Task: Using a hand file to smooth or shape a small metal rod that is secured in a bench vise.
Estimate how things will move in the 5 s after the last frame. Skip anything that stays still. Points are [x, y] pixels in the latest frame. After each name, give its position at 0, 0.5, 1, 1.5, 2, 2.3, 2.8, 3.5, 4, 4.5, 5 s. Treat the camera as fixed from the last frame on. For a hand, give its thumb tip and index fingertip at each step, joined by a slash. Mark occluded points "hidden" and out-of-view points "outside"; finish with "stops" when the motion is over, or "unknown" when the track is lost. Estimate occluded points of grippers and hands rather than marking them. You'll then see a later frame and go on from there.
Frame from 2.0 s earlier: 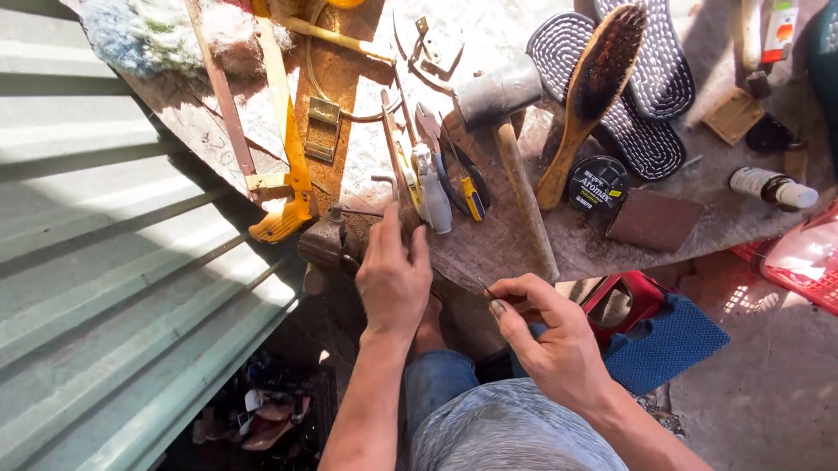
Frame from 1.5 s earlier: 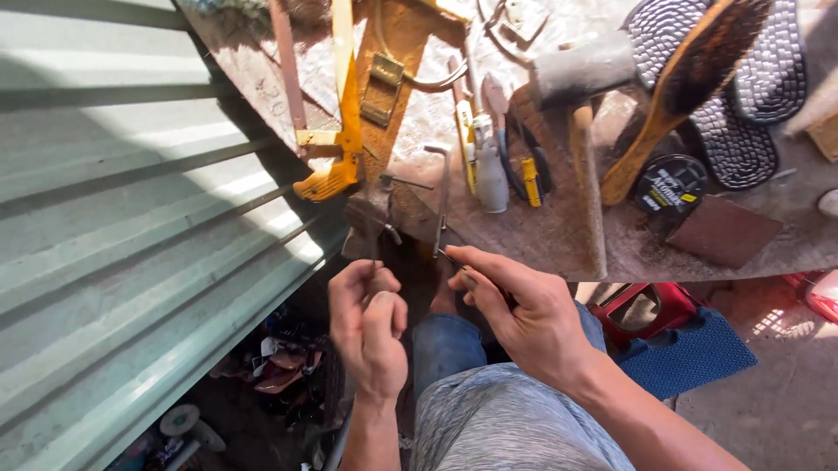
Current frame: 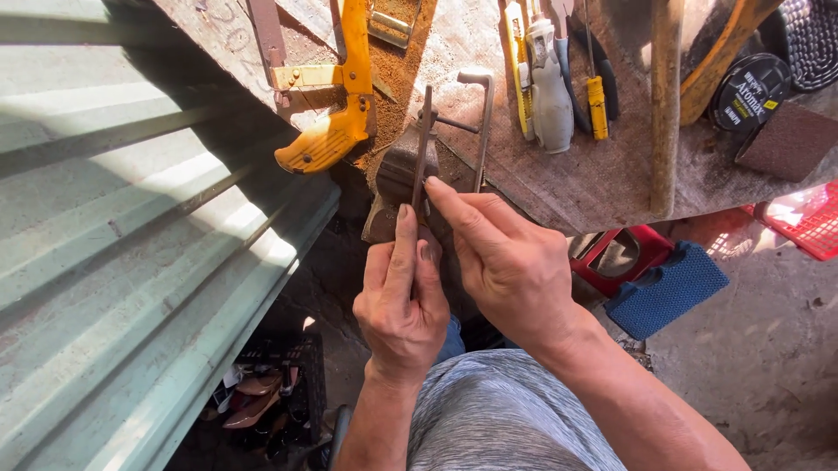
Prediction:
thin metal hand file: [422, 157] [424, 150] [420, 183] [424, 152] [422, 162] [425, 154] [422, 173] [411, 169] [424, 164] [428, 199] [428, 179]
left hand: [423, 248]/[404, 216] [429, 237]/[413, 204] [429, 263]/[410, 231] [422, 244]/[408, 210] [425, 248]/[410, 218] [427, 239]/[411, 211] [427, 251]/[410, 222] [407, 256]/[396, 223] [412, 251]/[407, 218] [426, 274]/[415, 243] [429, 264]/[416, 233]

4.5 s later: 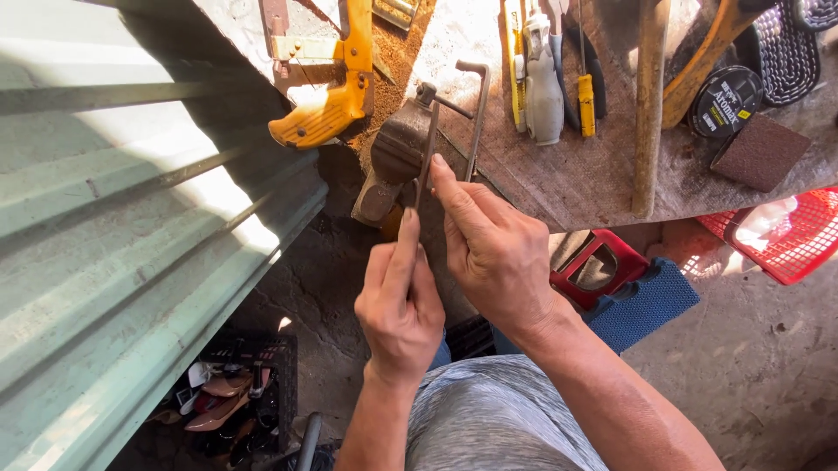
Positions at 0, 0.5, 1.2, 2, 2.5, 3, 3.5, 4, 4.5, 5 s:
thin metal hand file: [424, 171] [426, 153] [417, 128] [420, 136] [417, 141] [424, 158] [427, 151] [424, 147] [425, 151] [423, 161]
left hand: [416, 251]/[408, 218] [420, 241]/[410, 207] [415, 216]/[400, 185] [424, 224]/[407, 191] [426, 222]/[408, 190] [429, 240]/[417, 211] [408, 234]/[401, 200] [403, 225]/[393, 193] [392, 229]/[394, 193] [384, 231]/[403, 197]
right hand: [452, 199]/[436, 162] [451, 194]/[436, 160] [449, 193]/[434, 159] [449, 195]/[432, 162] [452, 192]/[433, 156] [451, 194]/[433, 158] [451, 188]/[435, 155] [441, 190]/[435, 157] stops

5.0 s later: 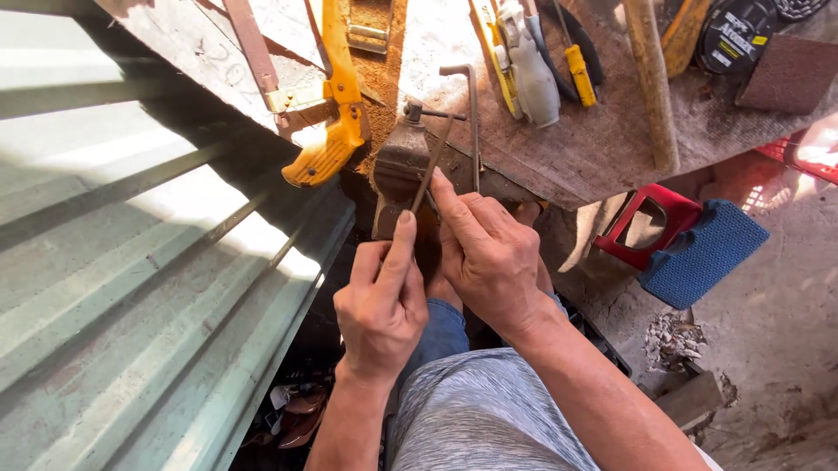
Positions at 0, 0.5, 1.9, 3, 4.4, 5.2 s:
thin metal hand file: [426, 179] [391, 106] [410, 157] [407, 132] [381, 233] [417, 157]
small metal rod: [427, 174] [426, 177] [425, 181] [423, 176] [434, 201] [423, 182]
left hand: [404, 253]/[414, 218] [368, 207]/[372, 161] [418, 239]/[405, 206] [419, 220]/[403, 188] [390, 298]/[393, 272] [413, 230]/[406, 192]
right hand: [450, 206]/[429, 178] [445, 207]/[428, 175] [442, 188]/[425, 187] [438, 188]/[422, 180] [441, 227]/[429, 192] [452, 208]/[424, 186]

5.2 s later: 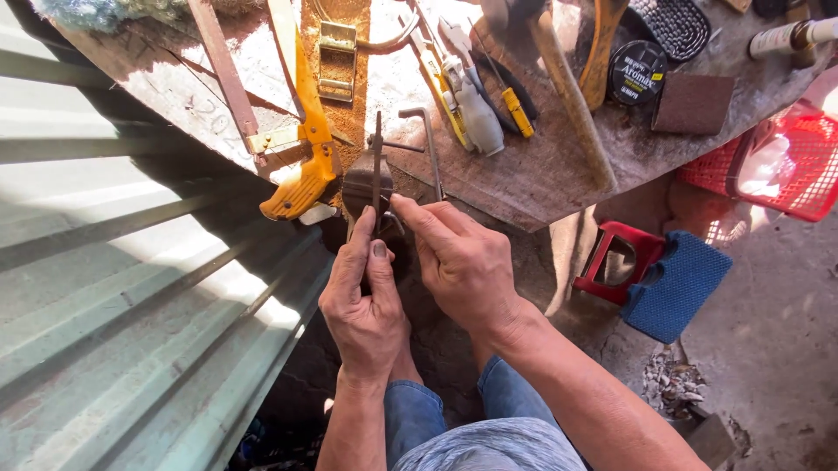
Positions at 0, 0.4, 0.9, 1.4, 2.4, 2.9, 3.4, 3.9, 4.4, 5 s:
thin metal hand file: [377, 173] [375, 195] [381, 195] [379, 194] [376, 211] [379, 196] [382, 175] [381, 170] [368, 169] [384, 197]
left hand: [377, 240]/[369, 204] [385, 271]/[366, 237] [388, 268]/[372, 240] [380, 271]/[371, 237] [383, 284]/[366, 251] [383, 270]/[366, 234] [381, 257]/[369, 220] [376, 247]/[371, 209] [364, 245]/[363, 207] [376, 271]/[376, 233]

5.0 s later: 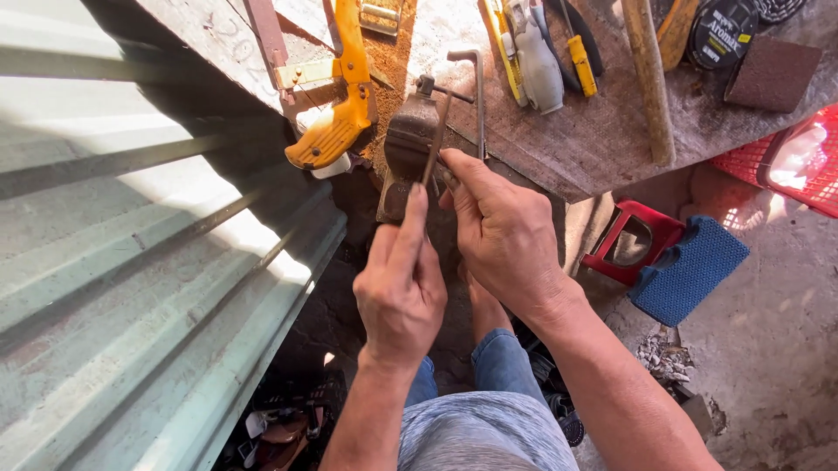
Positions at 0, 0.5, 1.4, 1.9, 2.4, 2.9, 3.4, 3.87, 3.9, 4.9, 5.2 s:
thin metal hand file: [433, 150] [434, 117] [432, 132] [432, 138] [432, 131] [393, 118] [421, 145] [419, 140] [420, 136] [429, 145] [427, 150]
left hand: [416, 233]/[422, 191] [419, 208]/[429, 161] [410, 217]/[414, 177] [411, 225]/[411, 184] [401, 216]/[417, 174] [367, 214]/[372, 166] [387, 223]/[399, 184] [399, 214]/[403, 171] [397, 213]/[401, 171] [418, 228]/[412, 187] [418, 233]/[411, 195]
right hand: [456, 176]/[437, 154] [456, 171]/[435, 151] [456, 171]/[441, 149] [460, 188]/[444, 146] [456, 183]/[436, 152] [472, 189]/[453, 177] [451, 189]/[446, 169] [455, 182]/[440, 152] [456, 182]/[442, 149] [457, 191]/[443, 154] [457, 190]/[442, 153]

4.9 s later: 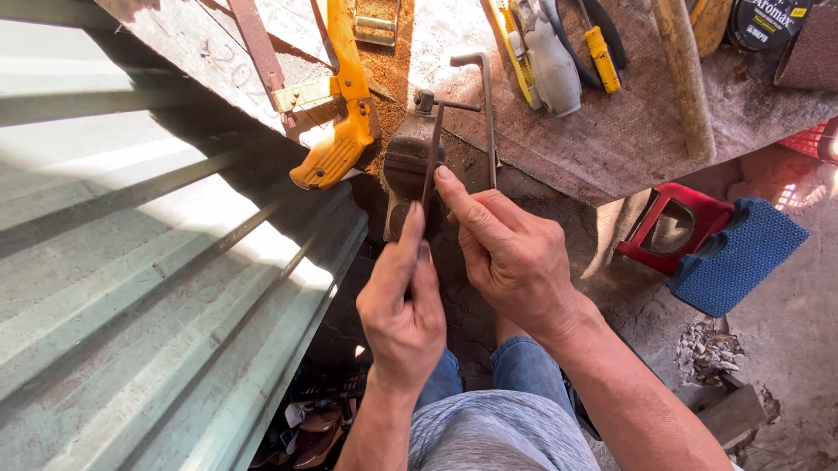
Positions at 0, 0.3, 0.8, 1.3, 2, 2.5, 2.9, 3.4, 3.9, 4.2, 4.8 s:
thin metal hand file: [431, 166] [429, 171] [426, 160] [331, 277] [514, 318] [388, 253] [339, 201] [356, 141] [430, 154] [427, 192] [425, 187]
small metal rod: hidden hidden hidden [499, 196] [570, 358] [499, 270] [443, 163] [440, 167] [436, 161] hidden hidden
left hand: [423, 254]/[413, 213] [424, 258]/[413, 221] [424, 248]/[411, 212] [365, 338]/[361, 312] [575, 371]/[569, 371] [426, 336]/[415, 284] [357, 270]/[339, 234] [359, 234]/[346, 184] [411, 243]/[407, 200] [407, 270]/[405, 231] [409, 269]/[403, 225]
right hand: [463, 211]/[445, 176] [464, 211]/[444, 175] [461, 210]/[442, 177] [527, 228]/[503, 201] [595, 376]/[562, 373] [527, 294]/[509, 275] [471, 178]/[452, 163] [476, 182]/[452, 165] [474, 186]/[450, 165] [478, 184]/[446, 164] [468, 189]/[444, 164]

